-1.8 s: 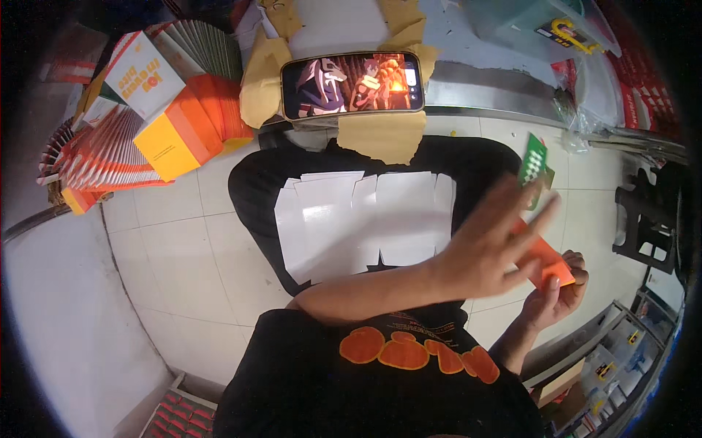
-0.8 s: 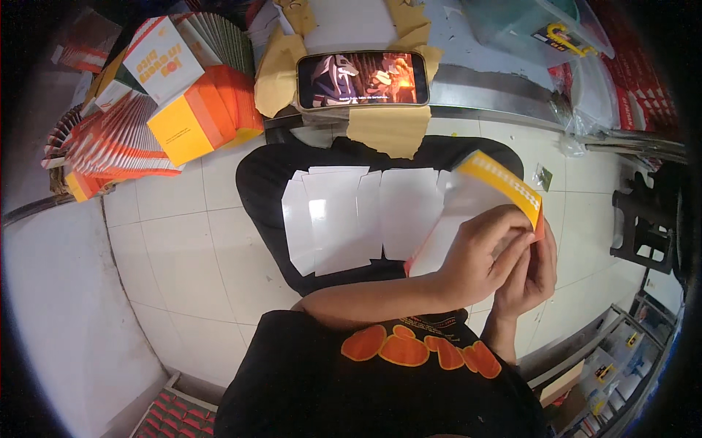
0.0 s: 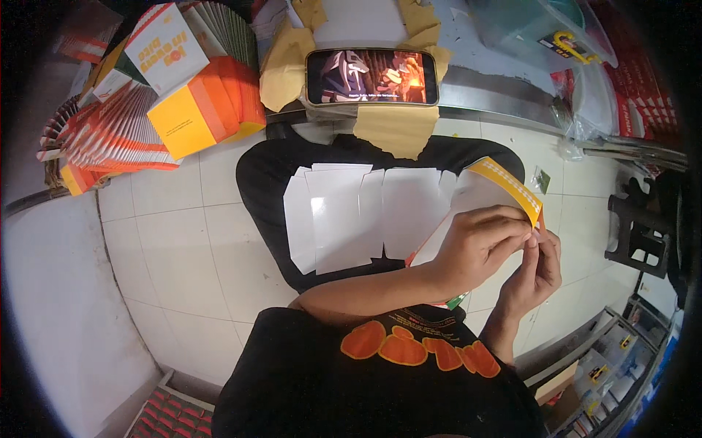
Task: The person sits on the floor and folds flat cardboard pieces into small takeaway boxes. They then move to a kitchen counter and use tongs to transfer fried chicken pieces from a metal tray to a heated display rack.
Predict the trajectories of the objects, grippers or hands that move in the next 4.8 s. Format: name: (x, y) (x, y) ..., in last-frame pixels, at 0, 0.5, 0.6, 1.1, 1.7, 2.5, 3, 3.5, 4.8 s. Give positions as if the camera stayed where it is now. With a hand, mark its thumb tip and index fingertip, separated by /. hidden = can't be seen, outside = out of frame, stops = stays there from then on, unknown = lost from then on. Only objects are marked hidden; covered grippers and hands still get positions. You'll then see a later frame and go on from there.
printed cardboard takeaway box: (488, 199) (489, 199) (490, 200) (544, 258) (527, 206) (381, 238) (115, 158) (167, 105) (194, 86)
left hand: (523, 240)/(526, 231) (527, 241)/(527, 236) (530, 244)/(527, 237) (496, 194)/(518, 197) (492, 222)/(491, 197) (351, 234)/(339, 207) (118, 149)/(107, 135) (154, 90)/(156, 78) (179, 58)/(162, 51)
right hand: (527, 235)/(528, 227) (532, 239)/(529, 236) (527, 243)/(524, 238) (558, 289)/(547, 242) (516, 241)/(537, 227) (395, 249)/(396, 205) (131, 142)/(133, 114) (171, 79)/(183, 56) (194, 37)/outside

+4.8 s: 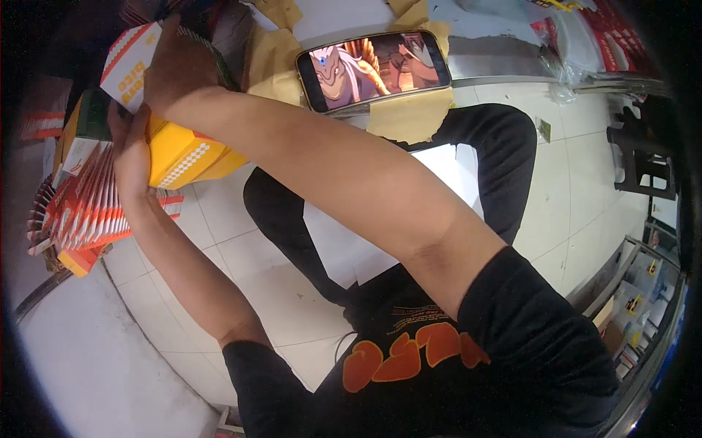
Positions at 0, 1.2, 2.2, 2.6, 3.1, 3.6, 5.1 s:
printed cardboard takeaway box: (170, 126) (187, 167) (156, 97) (155, 100) (146, 140) (148, 123) (146, 98)
printed cardboard takeaway box: (351, 243) (351, 243) (369, 218) (394, 209) stops
stack of nested takeaway boxes: (219, 71) (206, 65) (197, 105) (203, 100) (193, 108) (196, 103) (189, 111)
left hand: (144, 101)/(123, 100) (173, 127)/(151, 122) (186, 94)/(130, 93) (174, 103)/(113, 107) (254, 280)/(221, 275) (207, 134)/(129, 140) (172, 107)/(124, 111)
right hand: (155, 74)/(188, 20) (129, 126)/(136, 108) (384, 274)/(363, 244) (379, 273)/(367, 261) (387, 257)/(377, 249) (383, 265)/(381, 261) (385, 260)/(381, 255)

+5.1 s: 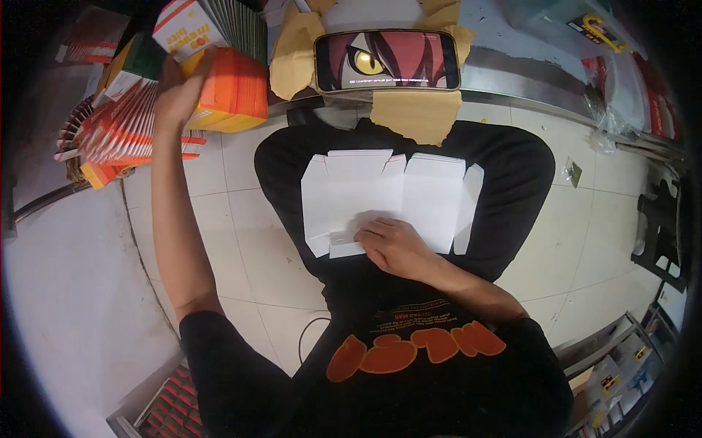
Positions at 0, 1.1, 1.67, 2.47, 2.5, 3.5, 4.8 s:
printed cardboard takeaway box: (192, 49) (195, 71) (190, 65) (190, 67) (188, 69) (207, 78) (176, 70)
left hand: (212, 62)/(171, 56) (165, 33)/(178, 33) (151, 36)/(149, 48) (161, 30)/(154, 44) (162, 30)/(151, 46) (216, 32)/(223, 20) (306, 248)/(285, 201)
right hand: (367, 246)/(365, 240) (367, 240)/(359, 231) (365, 237)/(360, 229) (365, 235)/(358, 226) (365, 236)/(358, 226) (365, 234)/(358, 225) (370, 239)/(370, 232)

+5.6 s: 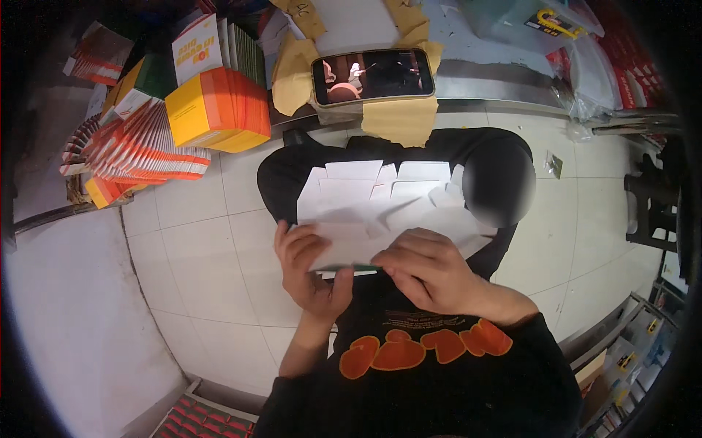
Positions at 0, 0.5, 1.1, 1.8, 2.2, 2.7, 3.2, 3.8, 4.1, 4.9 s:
printed cardboard takeaway box: (389, 228) (424, 198) (458, 188) (621, 156) (548, 168) (515, 197) (490, 183) (528, 162) (509, 249) (523, 249)
left hand: (347, 260)/(315, 249) (511, 251)/(508, 235) (546, 273)/(536, 252) (579, 263)/(581, 238) (580, 217)/(583, 204) (554, 241)/(560, 222) (531, 222)/(536, 202) (535, 199)/(537, 203) (521, 238)/(528, 221) (561, 203)/(565, 191)
right hand: (391, 267)/(386, 258) (511, 262)/(527, 259) (543, 265)/(564, 231) (591, 246)/(607, 234) (573, 236)/(578, 219) (567, 230)/(570, 215) (553, 217)/(557, 210) (543, 234)/(559, 210) (541, 213)/(535, 205) (589, 240)/(583, 235)

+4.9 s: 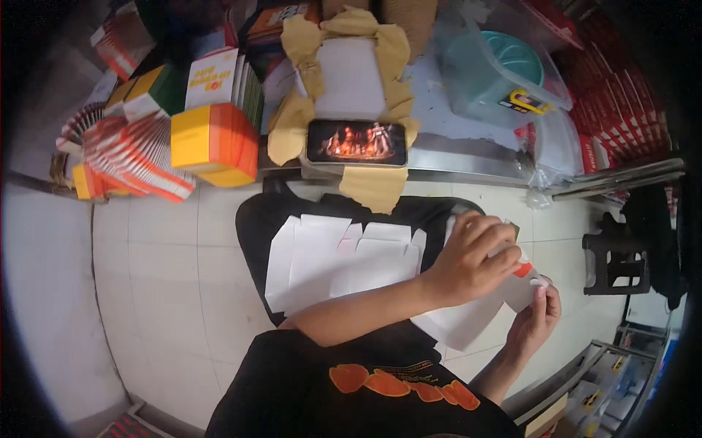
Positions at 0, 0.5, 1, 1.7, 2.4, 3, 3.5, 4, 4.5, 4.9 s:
printed cardboard takeaway box: (477, 301) (479, 257) (476, 262) (474, 256) (477, 250) (490, 283) (493, 313) (485, 245) (477, 238) (506, 264)
left hand: (512, 258)/(515, 247) (530, 287)/(535, 283) (524, 292)/(528, 286) (526, 286)/(521, 284) (527, 284)/(528, 275) (493, 264)/(507, 237) (499, 289)/(487, 277) (489, 292)/(482, 280) (489, 300)/(486, 290) (482, 316)/(487, 217)
right hand: (539, 290)/(534, 287) (542, 290)/(544, 278) (535, 288)/(536, 280) (532, 283)/(537, 279) (516, 278)/(531, 265) (488, 291)/(489, 274) (504, 287)/(511, 284) (496, 289)/(502, 285) (490, 298)/(500, 283) (543, 287)/(542, 250)

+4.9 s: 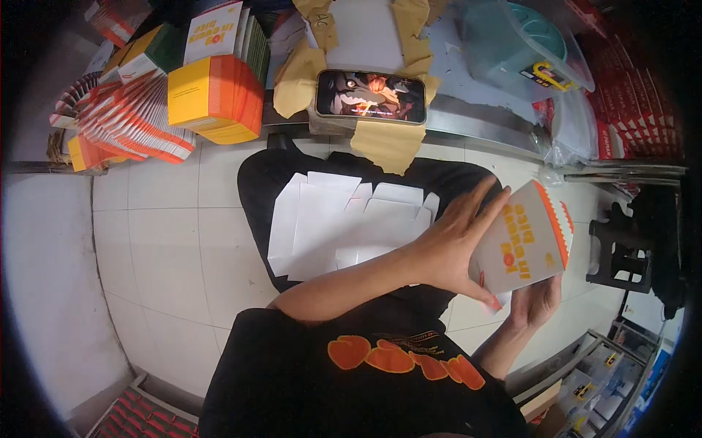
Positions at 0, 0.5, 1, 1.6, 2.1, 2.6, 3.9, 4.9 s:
printed cardboard takeaway box: (521, 241) (492, 176) (509, 200) (508, 213) (512, 223) (484, 213) (489, 186) (449, 100)
left hand: (492, 293)/(507, 188) (499, 222)/(459, 143) (503, 250)/(499, 176) (497, 267)/(494, 183) (503, 228)/(496, 170) (522, 234)/(520, 225) (525, 248)/(524, 239) (293, 241)/(281, 230)
right hand: (556, 270)/(557, 232) (490, 270)/(497, 266) (506, 254)/(510, 254) (500, 258)/(504, 258) (542, 268)/(542, 257) (533, 257)/(549, 250) (492, 255)/(525, 228) (430, 155)/(467, 142)

